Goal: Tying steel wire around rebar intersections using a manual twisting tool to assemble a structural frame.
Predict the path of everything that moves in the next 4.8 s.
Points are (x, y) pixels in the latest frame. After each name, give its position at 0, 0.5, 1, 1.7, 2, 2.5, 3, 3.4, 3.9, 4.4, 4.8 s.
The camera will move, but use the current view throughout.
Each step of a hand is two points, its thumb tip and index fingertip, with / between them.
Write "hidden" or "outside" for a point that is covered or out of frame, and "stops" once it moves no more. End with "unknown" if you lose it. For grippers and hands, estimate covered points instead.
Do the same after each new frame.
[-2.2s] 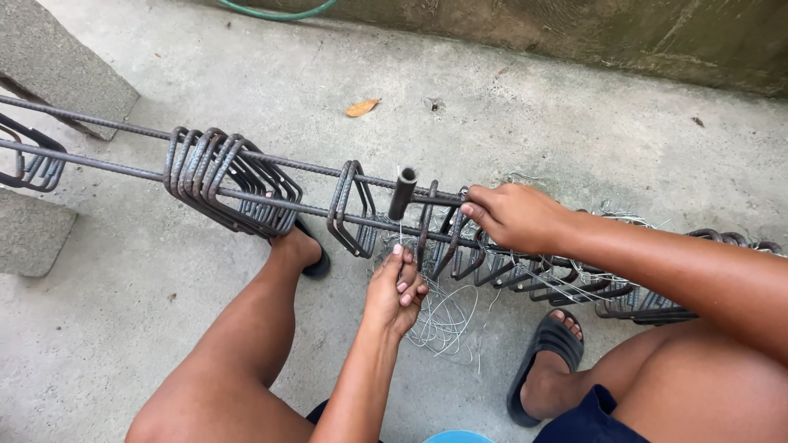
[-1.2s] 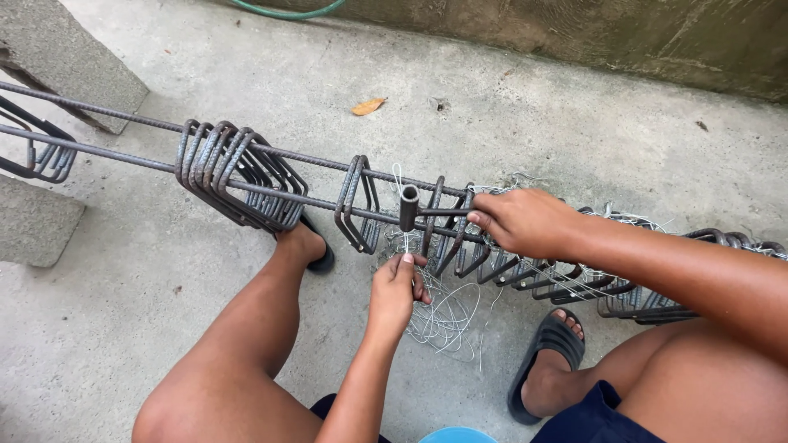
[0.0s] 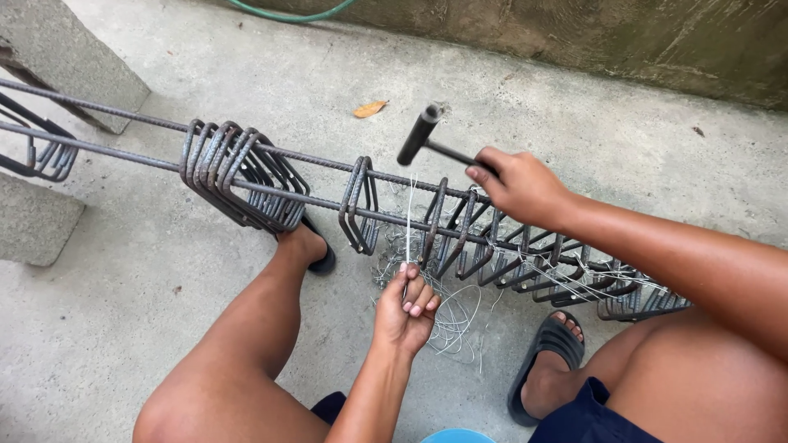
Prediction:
T-handled metal wire twisting tool: (446, 151) (443, 171) (437, 188) (545, 87) (586, 84) (592, 132) (602, 123) (608, 118) (615, 111) (667, 85) (600, 84)
piece of steel tie wire: (409, 228) (411, 225) (407, 225) (399, 206) (454, 221) (589, 256) (603, 209) (600, 195) (607, 182) (623, 153) (574, 153)
left hand: (401, 265)/(407, 274) (404, 256)/(414, 266) (402, 244)/(409, 252) (397, 241)/(413, 249) (450, 272)/(464, 278) (552, 271)/(531, 270) (610, 213)/(572, 211) (601, 201)/(579, 196) (606, 187)/(584, 190) (627, 160)/(605, 176) (561, 148)/(554, 171)
right hand: (473, 171)/(475, 179) (475, 187)/(479, 190) (469, 200)/(480, 205) (540, 132)/(551, 136) (581, 128)/(600, 152) (591, 167)/(590, 185) (605, 158)/(604, 176) (614, 149)/(614, 168) (622, 136)/(622, 163) (652, 118)/(618, 137) (600, 105)/(586, 135)

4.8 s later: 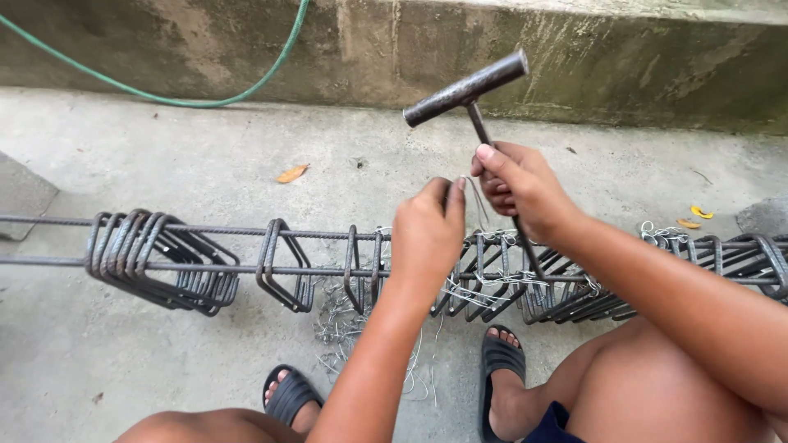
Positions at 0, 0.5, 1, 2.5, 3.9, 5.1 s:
T-handled metal wire twisting tool: (479, 126) (475, 145) (470, 120) (492, 131) (372, 162) (354, 117)
piece of steel tie wire: (472, 185) (464, 175) (466, 170) (342, 210) (341, 211) (353, 218)
left hand: (458, 183)/(459, 203) (390, 175)/(414, 179) (440, 182)/(444, 167) (340, 214)/(337, 216) (333, 199)/(337, 215) (347, 215)/(349, 218)
right hand: (483, 143)/(480, 168) (475, 179)/(484, 185) (466, 152)/(472, 163) (508, 102)/(461, 93) (397, 99)/(353, 149) (371, 29)/(387, 84)

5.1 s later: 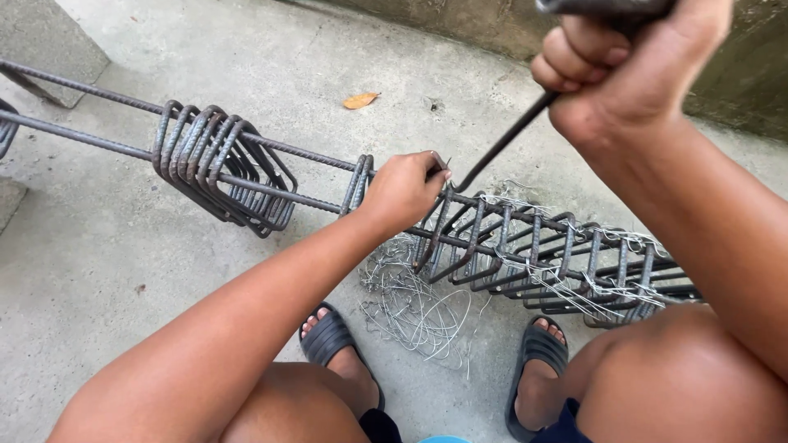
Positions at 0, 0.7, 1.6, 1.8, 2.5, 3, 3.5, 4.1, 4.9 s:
T-handled metal wire twisting tool: (566, 68) (598, 183) (583, 305) (581, 300) (571, 258) (562, 286) (551, 286) (534, 297) (478, 295)
piece of steel tie wire: (446, 180) (448, 196) (443, 200) (444, 192) (439, 177) (438, 178) (438, 179) (436, 175) (436, 172)
left hand: (442, 175)/(440, 178) (446, 210)/(435, 189) (447, 222)/(434, 200) (446, 211)/(444, 181) (446, 175)/(448, 178) (447, 189)/(449, 178) (448, 177)/(450, 179) (443, 163)/(444, 178) (438, 156)/(430, 170)
right hand: outside/(633, 32) (641, 185)/(651, 181) (657, 298)/(629, 349) (615, 358)/(606, 355) (540, 311)/(537, 304) (595, 349)/(603, 348) (559, 327)/(567, 336) (581, 357)/(579, 359) (487, 367)/(507, 350)

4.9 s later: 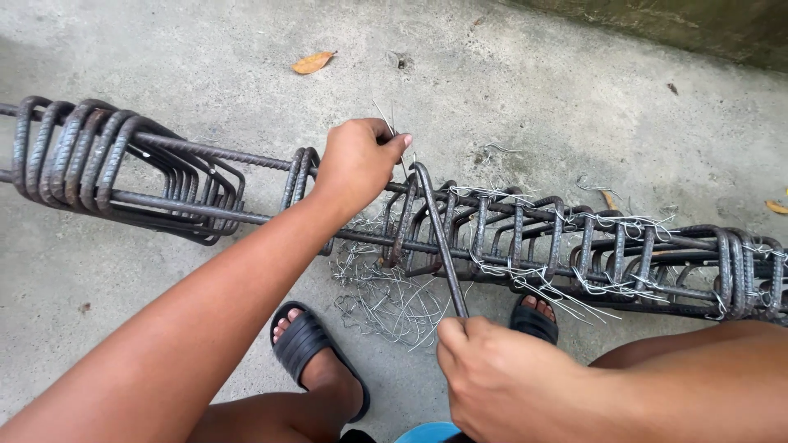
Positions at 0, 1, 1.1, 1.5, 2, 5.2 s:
T-handled metal wire twisting tool: (459, 305) (519, 274) (512, 275) (498, 275) (586, 186) (241, 55)
piece of steel tie wire: (403, 160) (398, 147) (398, 148) (399, 139) (405, 138) hidden
left hand: (403, 140)/(395, 157) (394, 137)/(389, 149) (396, 138)/(389, 148) (398, 140)/(391, 149) (403, 138)/(393, 149) (419, 159)/(407, 165)
right hand: (473, 391)/(494, 368) (553, 361)/(514, 348) (543, 375)/(506, 345) (518, 368)/(497, 353) (651, 242)/(609, 253) (182, 42)/(154, 17)

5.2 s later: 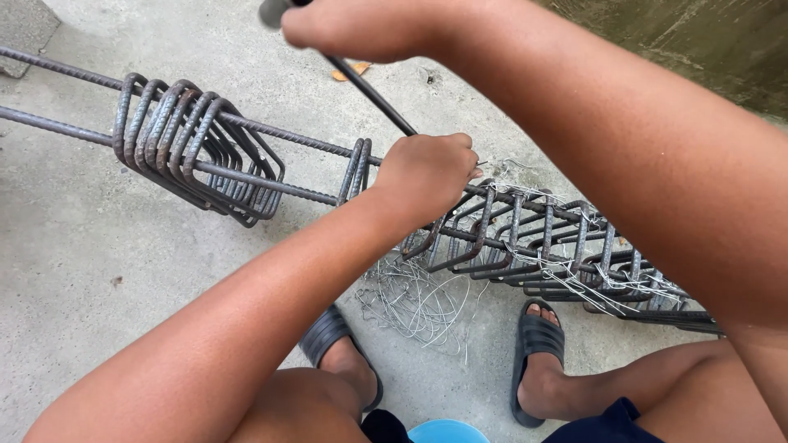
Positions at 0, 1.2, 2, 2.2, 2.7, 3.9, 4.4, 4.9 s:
T-handled metal wire twisting tool: (339, 64) (389, 298) (467, 320) (499, 342) (557, 304) (705, 337) (619, 261) (579, 188)
piece of steel tie wire: hidden (467, 183) (474, 184) (471, 180) (469, 172) (461, 152) (495, 162) (473, 163)
left hand: (467, 169)/(454, 174) (458, 175)/(464, 168) (463, 187)/(449, 182) (463, 184)/(448, 180) (459, 175)/(447, 174) (463, 158)/(442, 158) (580, 254)/(538, 259) (600, 173)/(584, 174)
right hand: (298, 50)/(271, 27) (332, 388)/(352, 381) (461, 419)/(464, 410) (513, 410)/(497, 389) (590, 349)/(584, 328) outside (681, 215)/(636, 234) (609, 248)/(581, 214)

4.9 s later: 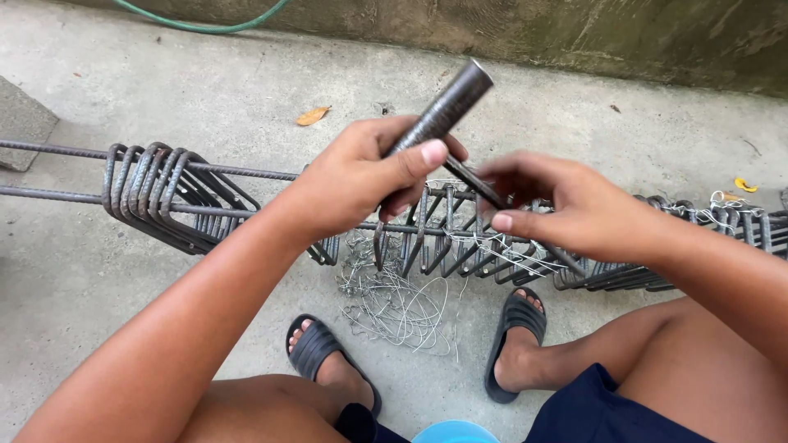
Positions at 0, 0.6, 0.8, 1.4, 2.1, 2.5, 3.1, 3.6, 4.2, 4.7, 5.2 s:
T-handled metal wire twisting tool: (458, 170) (478, 131) (471, 129) (461, 158) (476, 144) (475, 152) (474, 165) (487, 168) (493, 185) (482, 192) (481, 194)
piece of steel tie wire: (390, 168) (391, 173) (403, 170) (405, 177) (412, 180) (411, 181) (423, 185) (419, 186) stops
left hand: (443, 152)/(454, 157) (390, 193)/(393, 175) (397, 182)/(396, 184) (397, 182)/(392, 189) (400, 183)/(391, 187) (401, 183)/(392, 187) (416, 183)/(389, 197) (424, 188)/(390, 195) (423, 191)/(391, 199) (423, 195)/(390, 198) (424, 199)/(391, 201)
right hand: (502, 215)/(482, 193) (534, 151)/(532, 153) (524, 150)/(501, 134) (521, 173)/(495, 150) (535, 159)/(511, 140) (531, 168)/(507, 148) (540, 180)/(516, 164) (550, 181)/(528, 174) (547, 200)/(525, 188) (535, 209)/(513, 191) (530, 211)/(510, 195)

